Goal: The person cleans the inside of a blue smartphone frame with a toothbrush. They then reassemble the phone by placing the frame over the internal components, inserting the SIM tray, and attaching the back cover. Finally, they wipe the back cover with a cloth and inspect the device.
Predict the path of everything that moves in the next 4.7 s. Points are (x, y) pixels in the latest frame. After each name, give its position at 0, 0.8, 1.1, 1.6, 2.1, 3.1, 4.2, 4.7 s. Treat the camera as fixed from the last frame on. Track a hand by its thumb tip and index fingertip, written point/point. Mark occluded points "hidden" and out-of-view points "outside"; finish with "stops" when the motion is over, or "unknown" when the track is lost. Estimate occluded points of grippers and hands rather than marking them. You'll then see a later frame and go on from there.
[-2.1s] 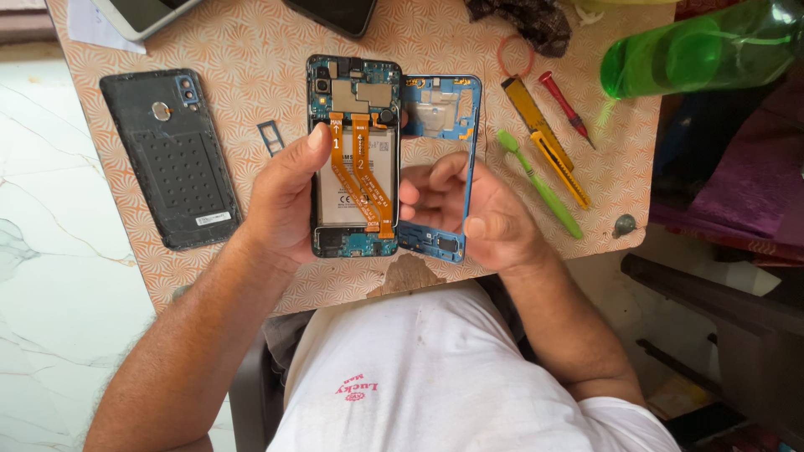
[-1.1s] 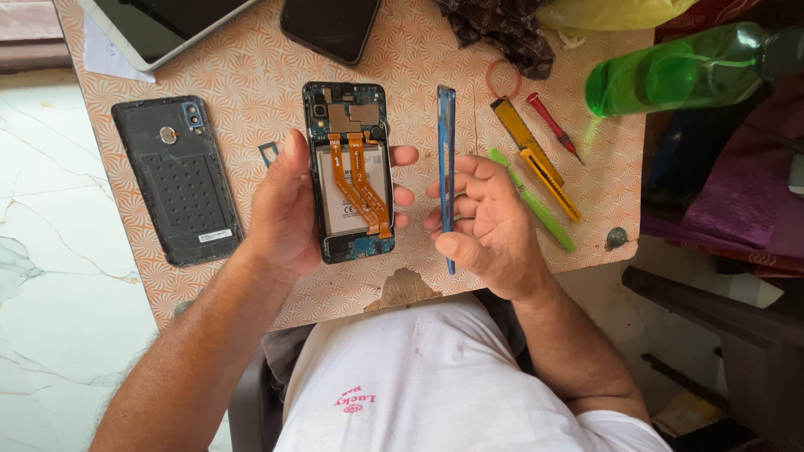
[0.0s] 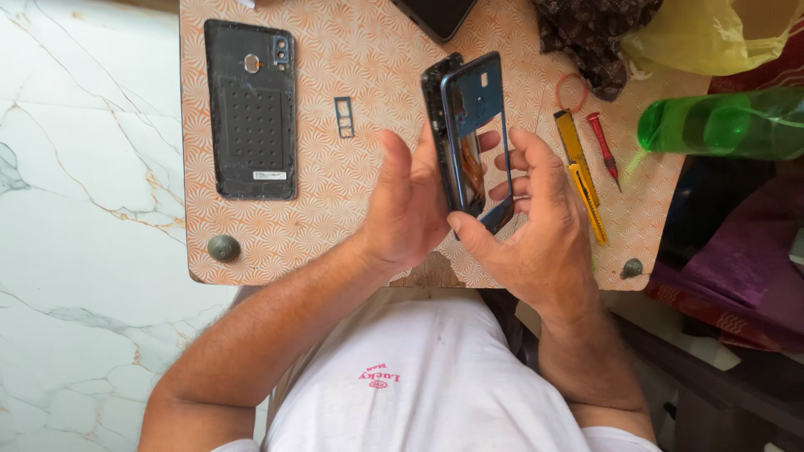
smartphone body with orange ribbon cables: (455, 141) (449, 149) (453, 148) (472, 149) (471, 152) (478, 142) (496, 190) (504, 197)
blue smartphone frame: (479, 144) (467, 144) (471, 145) (479, 147) (479, 151) (483, 144) (497, 190) (504, 197)
left hand: (372, 139)/(469, 106) (384, 151)/(461, 96) (390, 154)/(467, 98) (479, 188)/(466, 95) (472, 210)/(460, 95) (484, 177)/(489, 117) (489, 198)/(521, 155) (490, 199)/(531, 156)
right hand: (455, 221)/(520, 131) (450, 220)/(505, 130) (446, 219)/(507, 123) (450, 221)/(499, 126) (463, 226)/(494, 130) (456, 224)/(494, 136) (496, 134)/(483, 123) (519, 114)/(493, 124)

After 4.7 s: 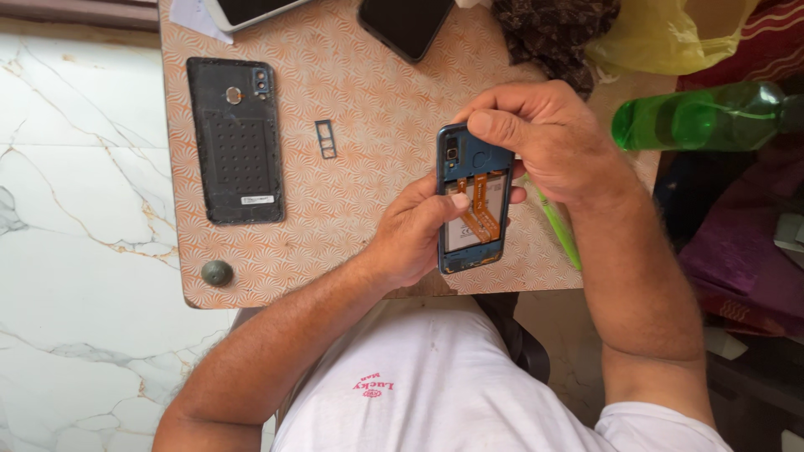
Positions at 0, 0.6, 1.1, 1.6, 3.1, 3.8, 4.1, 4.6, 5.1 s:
smartphone body with orange ribbon cables: (475, 197) (475, 195) (476, 202) (476, 199) (468, 214) (457, 214) (440, 215) (438, 224) (450, 230)
blue smartphone frame: (475, 197) (475, 195) (476, 202) (476, 199) (468, 211) (457, 211) (440, 214) (438, 224) (450, 227)
left hand: (462, 200)/(497, 159) (462, 204)/(497, 156) (458, 200)/(500, 162) (463, 201)/(502, 168) (437, 175)/(459, 170) (406, 153)/(425, 175) (369, 146)/(395, 157) (374, 159)/(412, 186) (407, 202)/(442, 212)
right hand: (477, 119)/(457, 130) (478, 115)/(466, 131) (477, 120)/(471, 139) (478, 117)/(475, 131) (478, 167)/(474, 156) (457, 173)/(455, 163) (461, 219)/(475, 212) (439, 226)/(465, 191) (454, 234)/(474, 219)

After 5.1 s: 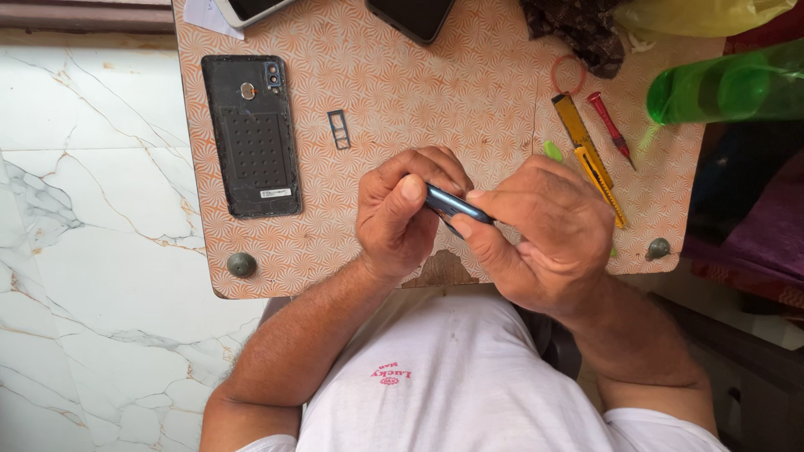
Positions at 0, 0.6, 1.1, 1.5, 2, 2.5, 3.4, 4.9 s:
smartphone body with orange ribbon cables: (455, 211) (431, 198) (429, 188) (423, 182) (459, 153) (451, 165) (448, 159) (520, 202)
blue smartphone frame: (455, 208) (431, 198) (429, 188) (423, 182) (459, 153) (451, 165) (448, 159) (520, 202)
left hand: (408, 184)/(451, 192) (354, 133)/(400, 162) (339, 125)/(379, 146) (329, 119)/(386, 150) (371, 117)/(398, 121) (393, 122)/(390, 99) (478, 186)/(500, 170) (506, 212)/(512, 186)
right hand: (457, 216)/(476, 199) (447, 227)/(462, 215) (471, 242)/(493, 219) (467, 237)/(492, 221) (517, 207)/(515, 201) (506, 243)/(510, 186) (491, 197)/(507, 181) (516, 216)/(541, 187)

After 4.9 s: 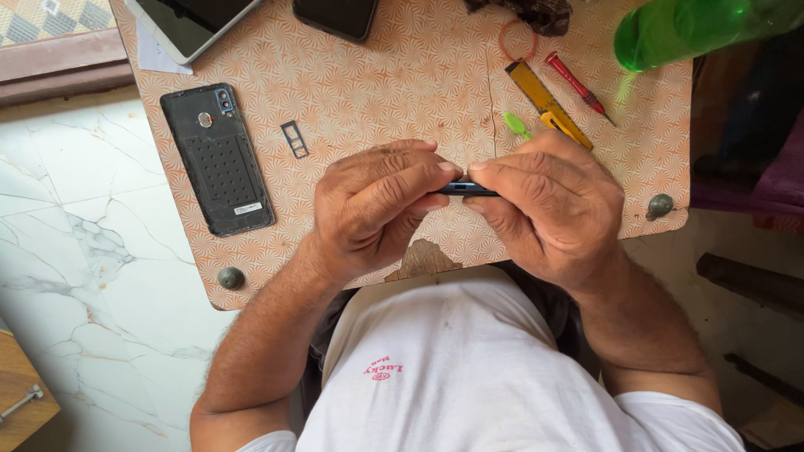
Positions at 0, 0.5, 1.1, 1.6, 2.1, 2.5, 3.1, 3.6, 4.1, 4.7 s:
smartphone body with orange ribbon cables: (461, 190) (465, 193) (469, 196) (466, 195) (475, 183) (491, 174) (467, 175) (464, 170) (436, 178) (432, 178)
blue smartphone frame: (461, 190) (465, 193) (469, 196) (466, 195) (475, 183) (491, 174) (467, 175) (464, 170) (436, 178) (432, 178)
left hand: (451, 202)/(447, 175) (453, 204)/(449, 181) (473, 210)/(464, 184) (465, 213)/(451, 183) (464, 220)/(451, 162) (457, 186)/(473, 161) (440, 181)/(445, 164) (451, 168)/(448, 157) (432, 184)/(427, 166) (433, 183)/(420, 166)
right hand: (461, 205)/(480, 170) (462, 208)/(479, 177) (461, 213)/(479, 182) (462, 213)/(482, 183) (503, 200)/(518, 173) (504, 184)/(523, 153) (480, 185)/(491, 164) (471, 176)/(482, 161) (442, 187)/(450, 169) (451, 182)/(464, 170)

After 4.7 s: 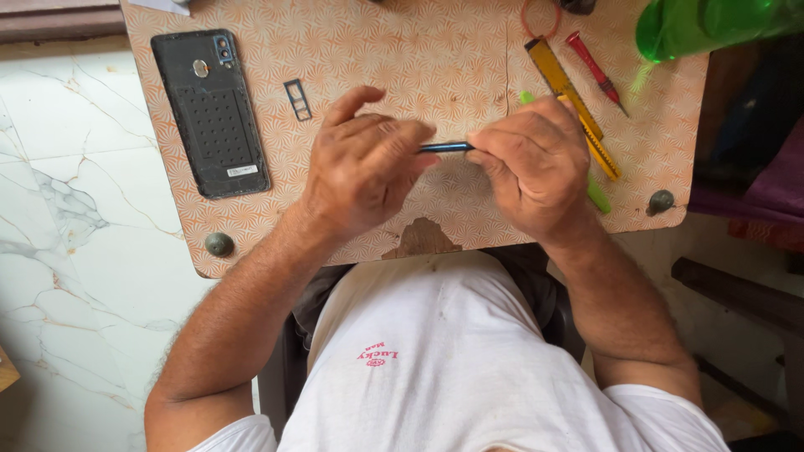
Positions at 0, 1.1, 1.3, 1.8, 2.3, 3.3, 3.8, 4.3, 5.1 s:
smartphone body with orange ribbon cables: (443, 147) (506, 151) (513, 148) (520, 145) (506, 149) (524, 140) (472, 144) (470, 142) (466, 142)
blue smartphone frame: (443, 147) (506, 151) (513, 148) (520, 145) (506, 149) (524, 140) (472, 144) (470, 142) (466, 142)
left hand: (444, 153)/(433, 132) (502, 171)/(504, 133) (501, 172)/(510, 133) (513, 168)/(525, 128) (510, 166)/(506, 134) (509, 158)/(509, 122) (437, 149)/(437, 138) (462, 156)/(456, 129) (466, 151)/(460, 123)
right hand: (462, 153)/(478, 141) (499, 171)/(517, 137) (501, 171)/(519, 140) (520, 173)/(537, 139) (515, 166)/(532, 133) (524, 150)/(542, 126) (516, 150)/(537, 131) (475, 156)/(492, 132) (464, 154)/(480, 130)

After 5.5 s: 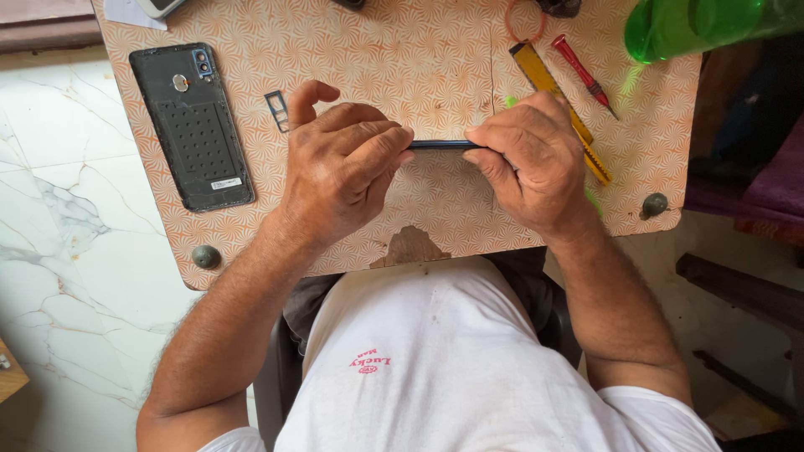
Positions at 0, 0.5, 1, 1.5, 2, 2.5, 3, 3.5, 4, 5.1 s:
smartphone body with orange ribbon cables: (440, 144) (450, 152) (448, 138) (467, 114) (486, 132) (462, 119) (469, 117) (489, 118) (470, 123) (483, 149)
blue smartphone frame: (440, 144) (450, 152) (448, 138) (467, 114) (486, 132) (462, 119) (469, 117) (489, 118) (470, 123) (479, 150)
SIM card tray: (279, 110) (279, 110) (279, 110) (279, 110) (279, 110) (279, 110) (274, 107) (284, 93) (401, 80) (402, 112)
left hand: (415, 147)/(407, 142) (421, 161)/(416, 154) (414, 173)/(419, 166) (442, 202)/(408, 132) (456, 147)/(465, 121) (274, 103)/(281, 74) (254, 78)/(290, 85) (256, 79)/(286, 80) (413, 93)/(405, 89) (400, 109)/(413, 112)
right hand: (458, 157)/(473, 136) (504, 159)/(514, 136) (526, 121)/(541, 114) (530, 100)/(543, 43) (520, 83)/(520, 44) (479, 95)/(461, 66) (484, 87)/(461, 63) (570, 84)/(425, 64) (511, 80)/(414, 101) (501, 108)/(464, 115)

